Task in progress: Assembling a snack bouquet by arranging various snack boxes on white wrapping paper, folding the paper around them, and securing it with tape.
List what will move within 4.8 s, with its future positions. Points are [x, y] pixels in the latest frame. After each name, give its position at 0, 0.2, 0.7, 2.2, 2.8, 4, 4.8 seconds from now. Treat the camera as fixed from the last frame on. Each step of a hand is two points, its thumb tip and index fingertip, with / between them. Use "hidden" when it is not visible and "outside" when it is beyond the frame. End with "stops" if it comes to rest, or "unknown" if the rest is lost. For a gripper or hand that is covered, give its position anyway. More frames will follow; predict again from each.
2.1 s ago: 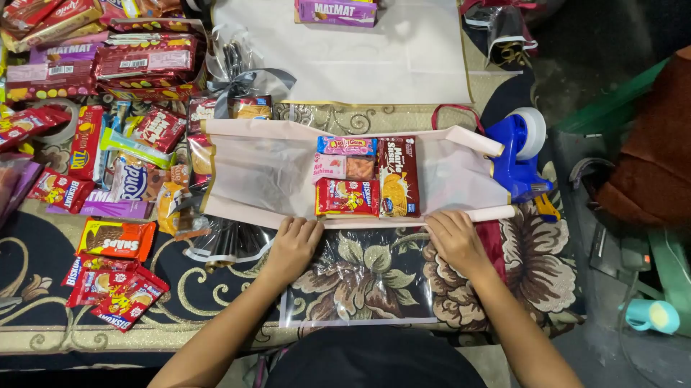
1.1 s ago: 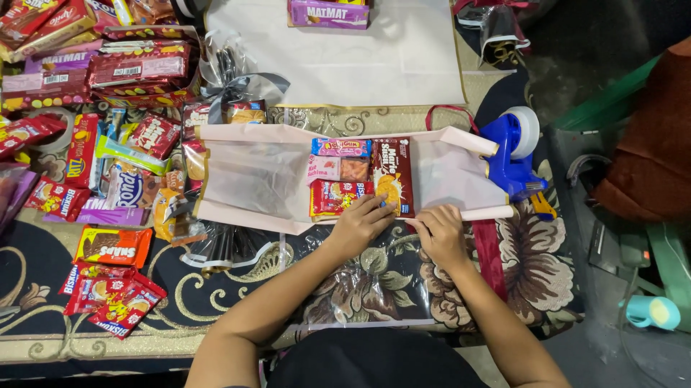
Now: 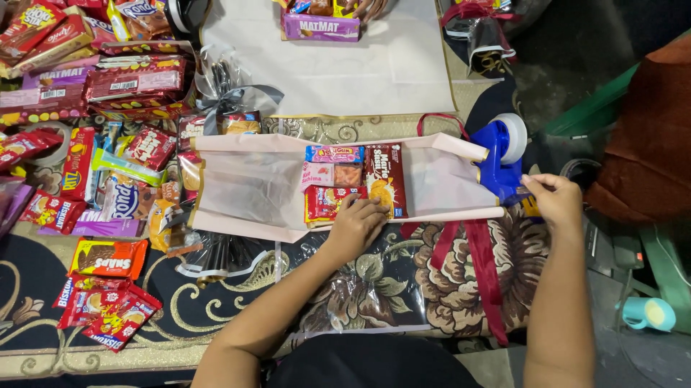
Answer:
strip of clear tape: hidden [521, 182] [528, 199] [411, 223] [391, 221] [388, 218] hidden
left hand: [386, 221]/[385, 220] [388, 220]/[387, 218] [388, 219]/[387, 213] [386, 220]/[382, 220] [384, 218]/[392, 204] [381, 220]/[389, 216] [387, 218]/[390, 212]
right hand: [524, 179]/[527, 178] [524, 176]/[528, 179] [537, 193]/[539, 199] [416, 220]/[415, 217] [392, 218]/[392, 217] [390, 221]/[404, 223] [507, 194]/[520, 189]

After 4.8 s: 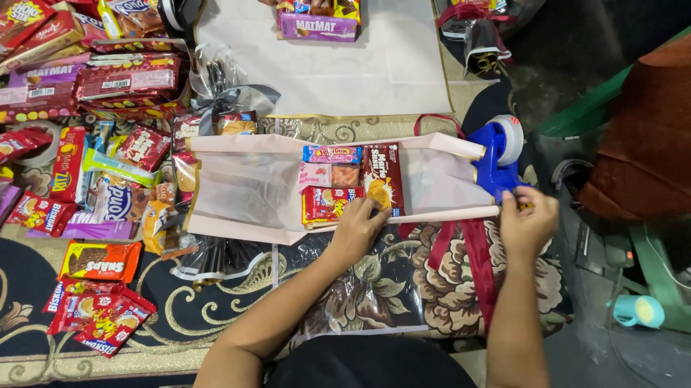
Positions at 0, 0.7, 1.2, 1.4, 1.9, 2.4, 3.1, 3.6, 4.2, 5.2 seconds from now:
strip of clear tape: hidden [519, 181] [526, 207] [526, 208] [509, 215] [518, 224] [346, 223] [332, 223] stops
left hand: [386, 219]/[389, 212] [344, 225]/[347, 205] [322, 228]/[311, 212] [321, 228]/[313, 213] [326, 227]/[320, 222] [322, 222]/[318, 225] [327, 219]/[320, 223] [326, 217]/[322, 222] [325, 221]/[323, 225] [324, 223]/[323, 225]
right hand: [505, 195]/[518, 190] [524, 181]/[526, 186] [529, 203]/[531, 204] [533, 210]/[531, 210] [519, 209]/[518, 217] [534, 219]/[533, 224] [351, 223]/[351, 220] [337, 224]/[337, 221] [337, 227]/[337, 225] [334, 224]/[335, 230]

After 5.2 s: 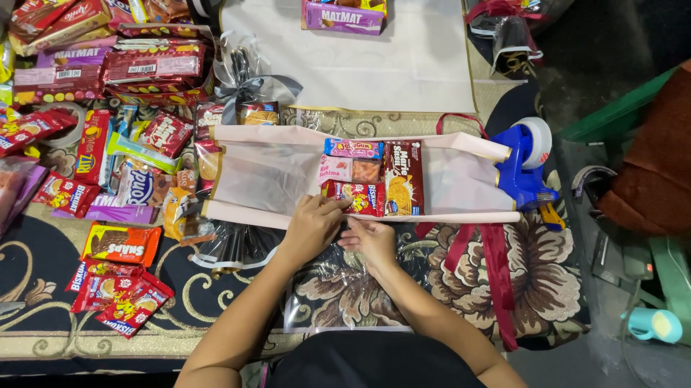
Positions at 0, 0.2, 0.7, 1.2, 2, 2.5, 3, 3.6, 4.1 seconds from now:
pale pink wrapping paper with gold trim: [361, 180] [361, 181] [361, 183] [352, 181] stops
left hand: [341, 218]/[340, 220] [341, 218]/[340, 221] [352, 213]/[340, 219] [419, 154]/[408, 143] [414, 155]/[403, 152] [413, 152]/[405, 152] [413, 154]/[408, 152] [412, 155]/[408, 157] [411, 135]/[416, 129]
right hand: [350, 219]/[350, 225] [350, 245]/[347, 241] [396, 219]/[406, 200] [387, 228]/[415, 201] [431, 165]/[438, 143] [427, 162]/[432, 161] [420, 177]/[424, 173] [415, 189]/[414, 184] [410, 188]/[412, 191]

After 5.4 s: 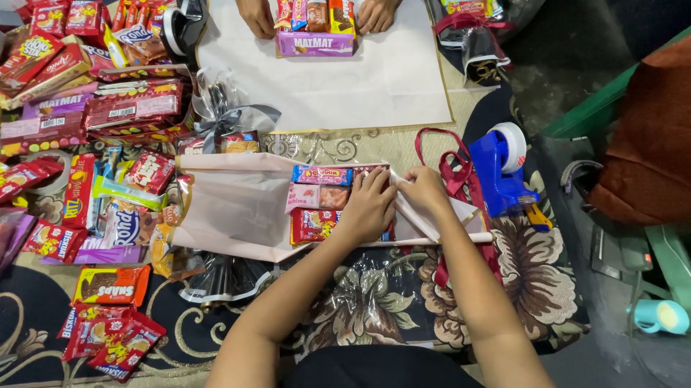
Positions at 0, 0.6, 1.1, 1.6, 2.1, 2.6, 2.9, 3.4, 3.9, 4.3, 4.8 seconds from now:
strip of clear tape: hidden hidden hidden hidden hidden hidden [522, 188] [525, 209] [515, 217] [504, 213] [393, 175]
right hand: [397, 186]/[401, 184] [397, 184]/[398, 181] [398, 190]/[399, 185] [399, 195]/[397, 186] [427, 193]/[423, 182] [523, 185]/[526, 188] [526, 190]/[528, 189] [537, 209]/[537, 209] [518, 215]/[517, 215] [508, 206]/[508, 207] [398, 177]/[397, 182]

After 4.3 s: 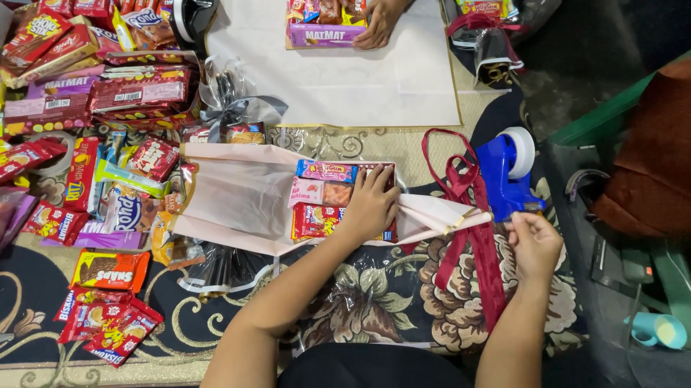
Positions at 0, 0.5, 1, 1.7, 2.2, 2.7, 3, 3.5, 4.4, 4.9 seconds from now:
strip of clear tape: [510, 220] [400, 176] [395, 174] [398, 175] [397, 173] hidden hidden hidden hidden hidden
left hand: [394, 204]/[396, 193] [396, 203]/[398, 195] [397, 202]/[399, 195] [396, 203]/[397, 197] [396, 203]/[398, 197] [399, 207]/[402, 191] [397, 204]/[409, 177] [397, 206]/[403, 167] [401, 202]/[401, 199] [404, 200]/[400, 197]
right hand: [515, 213]/[515, 214] [405, 178]/[404, 183] [399, 179]/[399, 185] [403, 183]/[398, 182] [401, 184]/[401, 171] [426, 189]/[423, 181] [424, 238]/[410, 232] [409, 209]/[413, 199] [413, 196]/[421, 193] [414, 247]/[418, 235]

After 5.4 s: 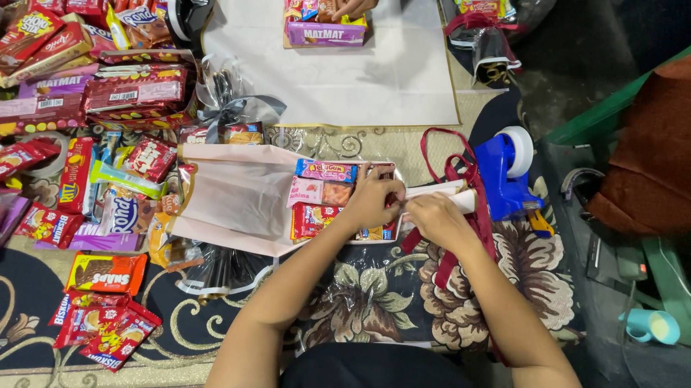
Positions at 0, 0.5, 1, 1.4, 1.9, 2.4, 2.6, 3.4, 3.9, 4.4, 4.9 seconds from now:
left hand: [400, 208]/[397, 199] [402, 221]/[399, 213] [403, 219]/[398, 213] [404, 218]/[398, 213] [401, 218]/[398, 213] stops
right hand: [404, 218]/[406, 212] [421, 234]/[410, 216] [484, 189]/[479, 186] [429, 214]/[426, 199] [411, 223]/[421, 227] [418, 216]/[423, 217] [415, 215]/[419, 219] [405, 215]/[408, 221] [410, 213]/[403, 217] [410, 212]/[407, 218] [530, 189]/[534, 194]

